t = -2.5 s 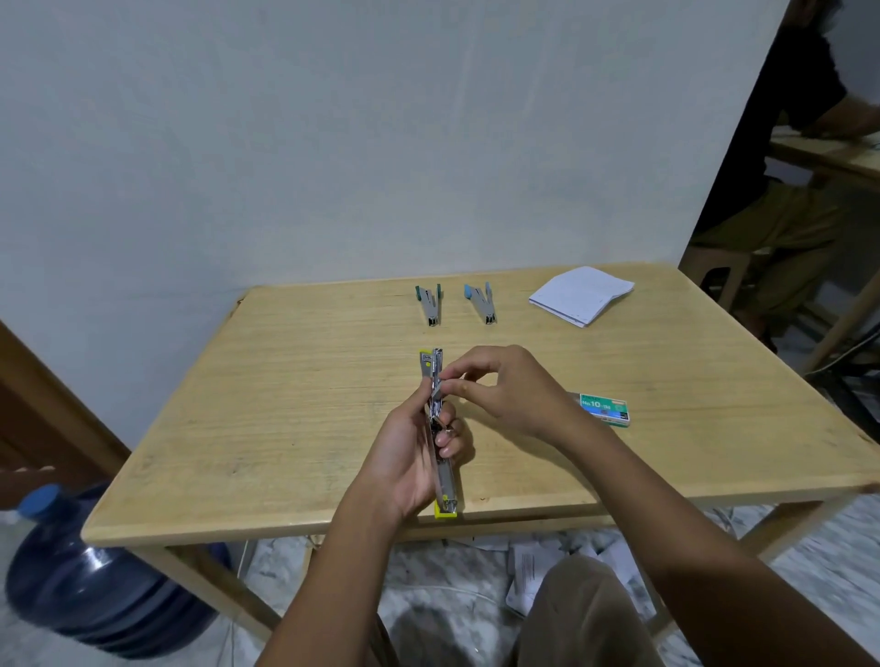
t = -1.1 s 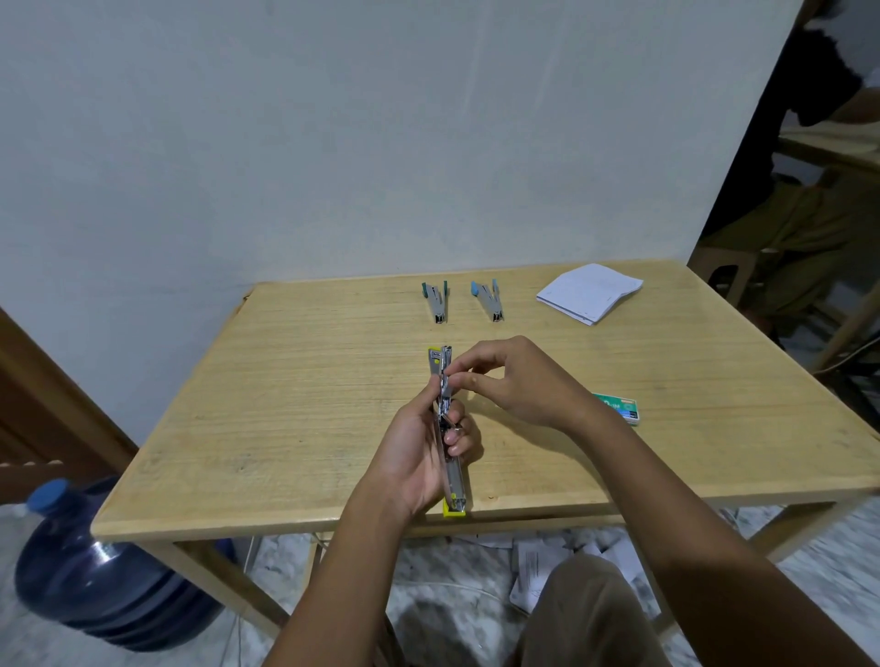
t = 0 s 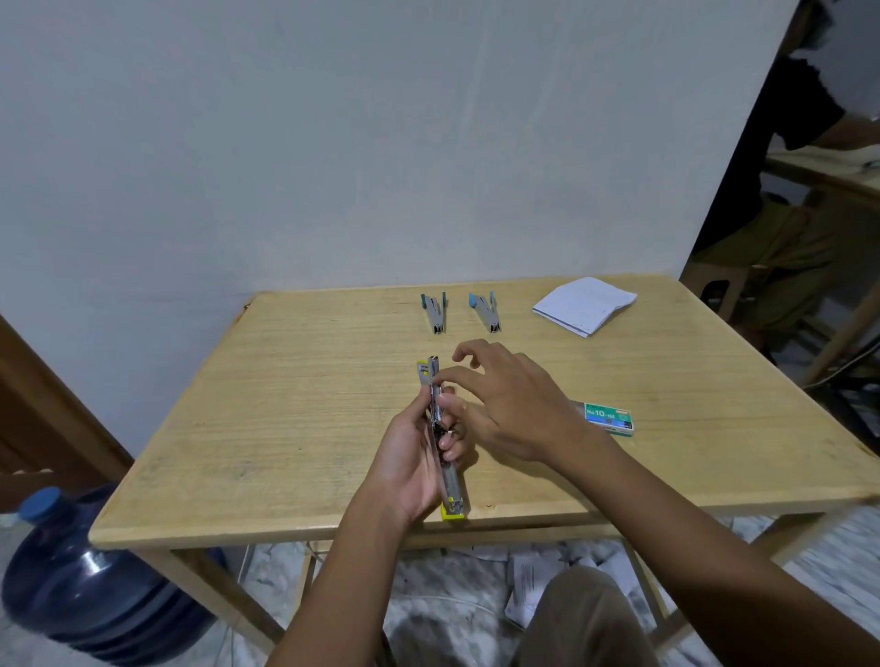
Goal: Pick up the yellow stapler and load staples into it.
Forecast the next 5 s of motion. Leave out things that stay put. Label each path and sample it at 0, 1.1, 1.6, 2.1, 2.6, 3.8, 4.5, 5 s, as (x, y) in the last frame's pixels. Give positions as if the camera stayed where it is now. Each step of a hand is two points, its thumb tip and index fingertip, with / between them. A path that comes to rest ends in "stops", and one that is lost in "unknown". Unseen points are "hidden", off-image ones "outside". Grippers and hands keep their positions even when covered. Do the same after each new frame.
yellow stapler: (441, 436) (440, 437) (440, 438) (434, 436) (435, 440) (436, 436) (471, 400) (471, 402)
left hand: (435, 382)/(448, 416) (435, 382)/(451, 410) (433, 383)/(455, 394) (423, 386)/(447, 399) (425, 388)/(452, 397) (423, 387)/(444, 401) (465, 395)/(481, 415) (470, 399)/(505, 406)
right hand: (442, 393)/(438, 379) (461, 383)/(450, 377) (451, 429)/(450, 417) (446, 405)/(443, 399) (432, 383)/(426, 386) (462, 516)/(453, 467) (474, 362)/(454, 371) (485, 354)/(453, 375)

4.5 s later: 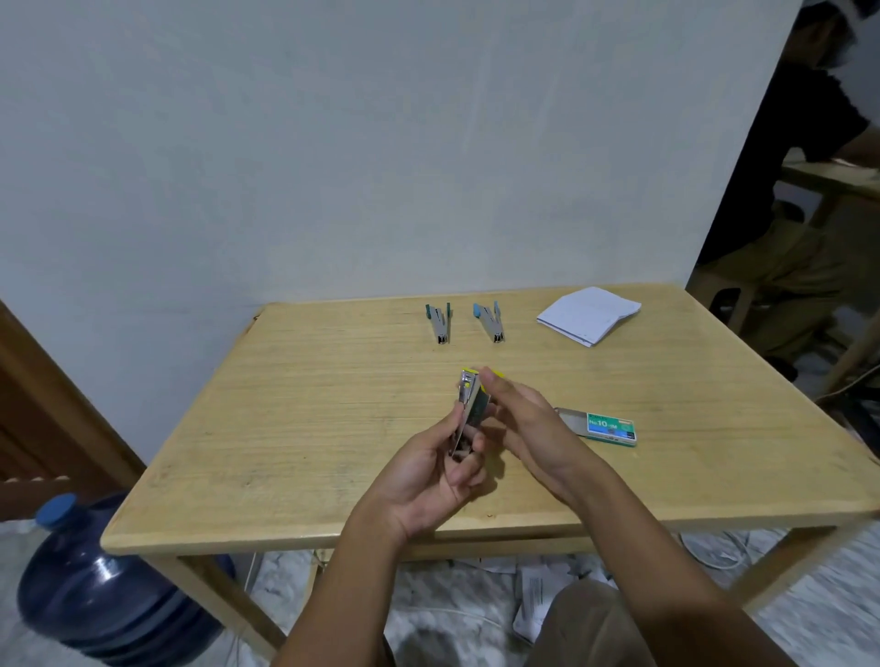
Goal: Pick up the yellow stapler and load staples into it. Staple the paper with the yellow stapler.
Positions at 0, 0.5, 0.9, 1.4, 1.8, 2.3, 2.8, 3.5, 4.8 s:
yellow stapler: (472, 410) (472, 412) (477, 411) (646, 385) (658, 342) (668, 338) (686, 313) (585, 368) (563, 375)
folded white paper: (588, 315) (588, 315) (588, 315) (588, 315) (599, 314) (610, 304) (608, 302) (485, 331) (482, 421)
left hand: (467, 405)/(482, 425) (471, 409)/(506, 416) (473, 409)/(504, 416) (535, 366)/(544, 379) (593, 301)/(556, 295) (590, 286)/(583, 298) (560, 287)/(543, 274) (472, 335)/(477, 318) (481, 370)/(487, 372)
right hand: (475, 372)/(455, 382) (485, 365)/(454, 385) (486, 361)/(460, 379) (636, 326)/(611, 358) (637, 325)/(663, 356) (641, 326)/(665, 357) (640, 296)/(645, 310) (534, 354)/(544, 363) (518, 373)/(517, 380)

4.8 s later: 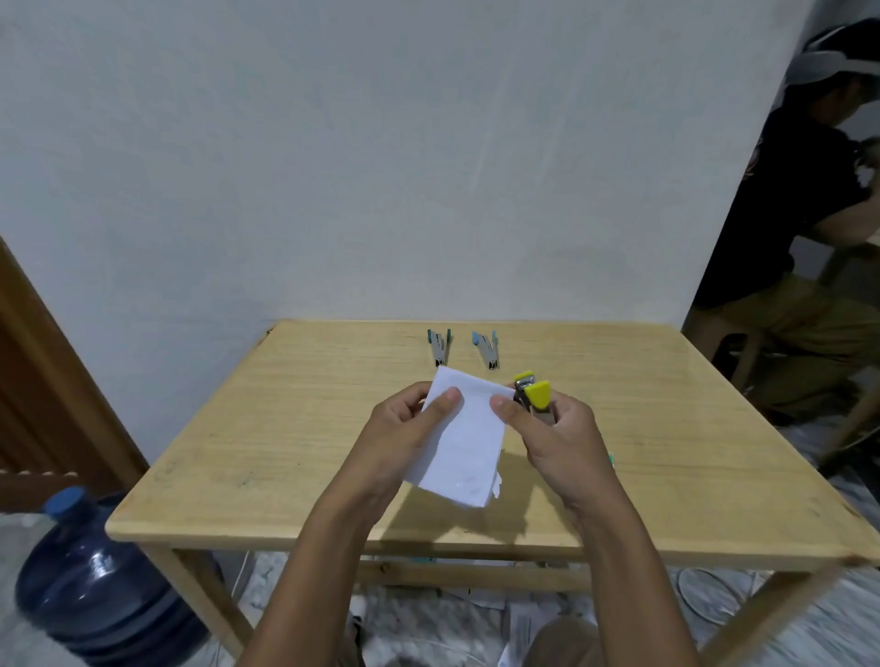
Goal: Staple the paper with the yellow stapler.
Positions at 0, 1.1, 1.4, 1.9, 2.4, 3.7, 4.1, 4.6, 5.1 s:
yellow stapler: (536, 399) (515, 414) (493, 420) (478, 419) (482, 423) (531, 399) (582, 372) (627, 356) (630, 351)
folded white paper: (461, 437) (416, 379) (420, 375) (425, 386) (432, 385) (453, 416) (467, 375) (555, 353) (559, 349)
left hand: (461, 389)/(469, 393) (449, 396)/(448, 389) (449, 393)/(448, 396) (453, 402)/(455, 395) (439, 402)/(452, 400) (425, 413)/(431, 406) (456, 395)/(447, 392) (553, 363)/(539, 335) (572, 357)/(546, 352)
right hand: (496, 395)/(495, 401) (472, 409)/(476, 413) (467, 427)/(466, 420) (458, 414)/(452, 414) (458, 417)/(460, 427) (498, 405)/(494, 406) (551, 370)/(566, 394) (604, 351)/(615, 374) (604, 345)/(611, 363)

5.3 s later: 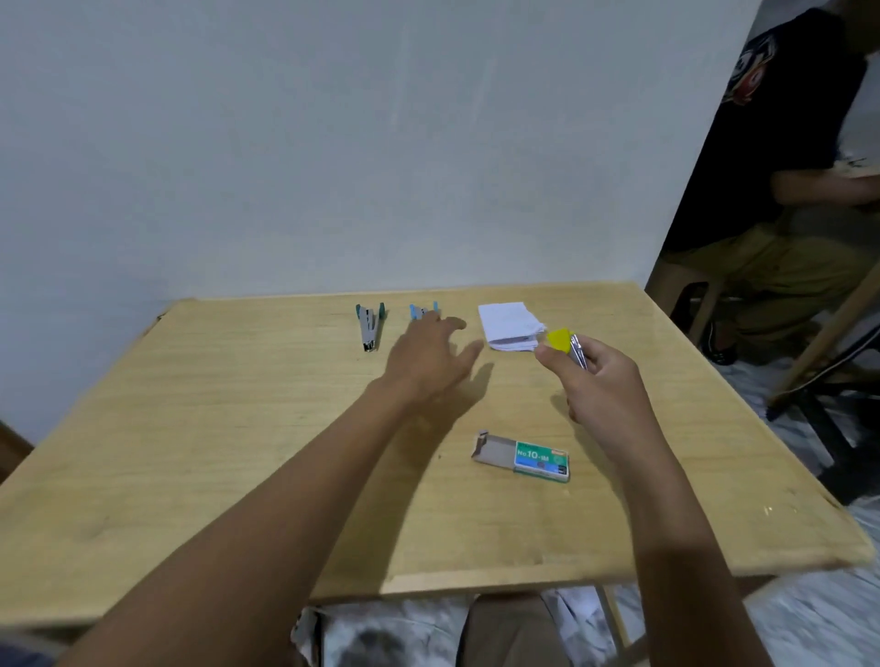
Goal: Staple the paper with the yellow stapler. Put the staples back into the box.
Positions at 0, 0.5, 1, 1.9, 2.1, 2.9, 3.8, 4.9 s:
yellow stapler: (568, 347) (428, 378) (328, 350) (328, 324) stops
green and blue staple box: (525, 457) (525, 457) (525, 457) (525, 457) (525, 457) (516, 458) (519, 475) (522, 479)
left hand: (480, 340)/(462, 323) (328, 409)/(302, 401) (326, 423)/(306, 411) (326, 422)/(306, 410) (327, 422)/(306, 409) (450, 456)/(448, 435) (489, 483)/(492, 435) (495, 484)/(505, 456)
right hand: (542, 344)/(542, 356) (406, 395)/(421, 404) (318, 351)/(339, 356) (313, 342)/(333, 349) (317, 341)/(331, 337) (536, 476)/(541, 438) (529, 480)/(524, 448) (531, 482)/(524, 449)

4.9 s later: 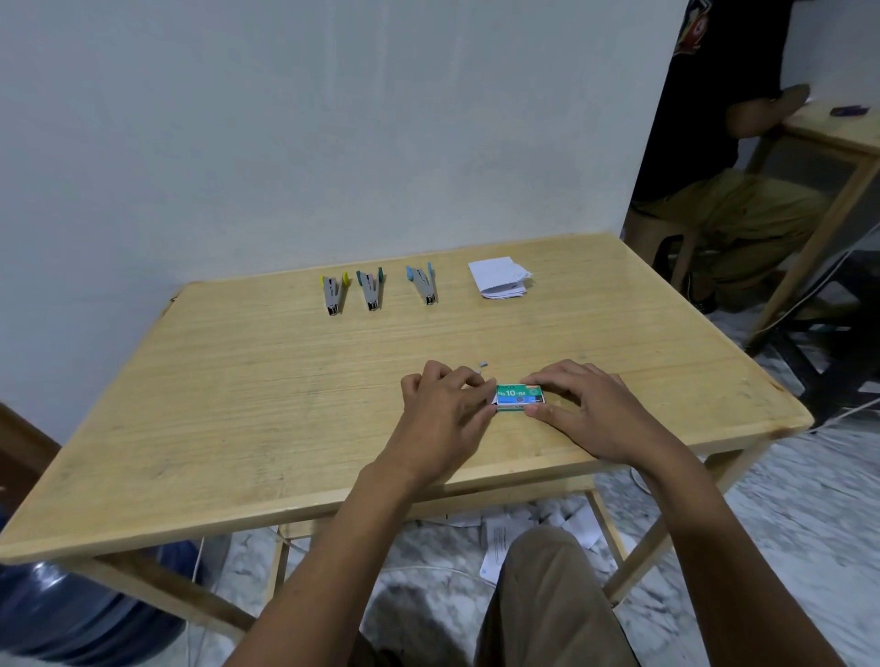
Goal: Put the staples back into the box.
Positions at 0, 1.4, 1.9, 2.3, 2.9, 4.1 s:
green and blue staple box: (518, 396) (523, 394) (523, 391) (521, 392) (513, 397) (499, 414)
left hand: (496, 400)/(503, 379) (487, 382)/(494, 361) (496, 365)/(500, 353) (480, 376)/(490, 367) (464, 409)/(468, 384) (476, 435)/(481, 410)
right hand: (526, 398)/(519, 374) (521, 401)/(512, 374) (507, 390)/(533, 360) (502, 391)/(525, 374) (505, 406)/(517, 386) (509, 426)/(515, 384)

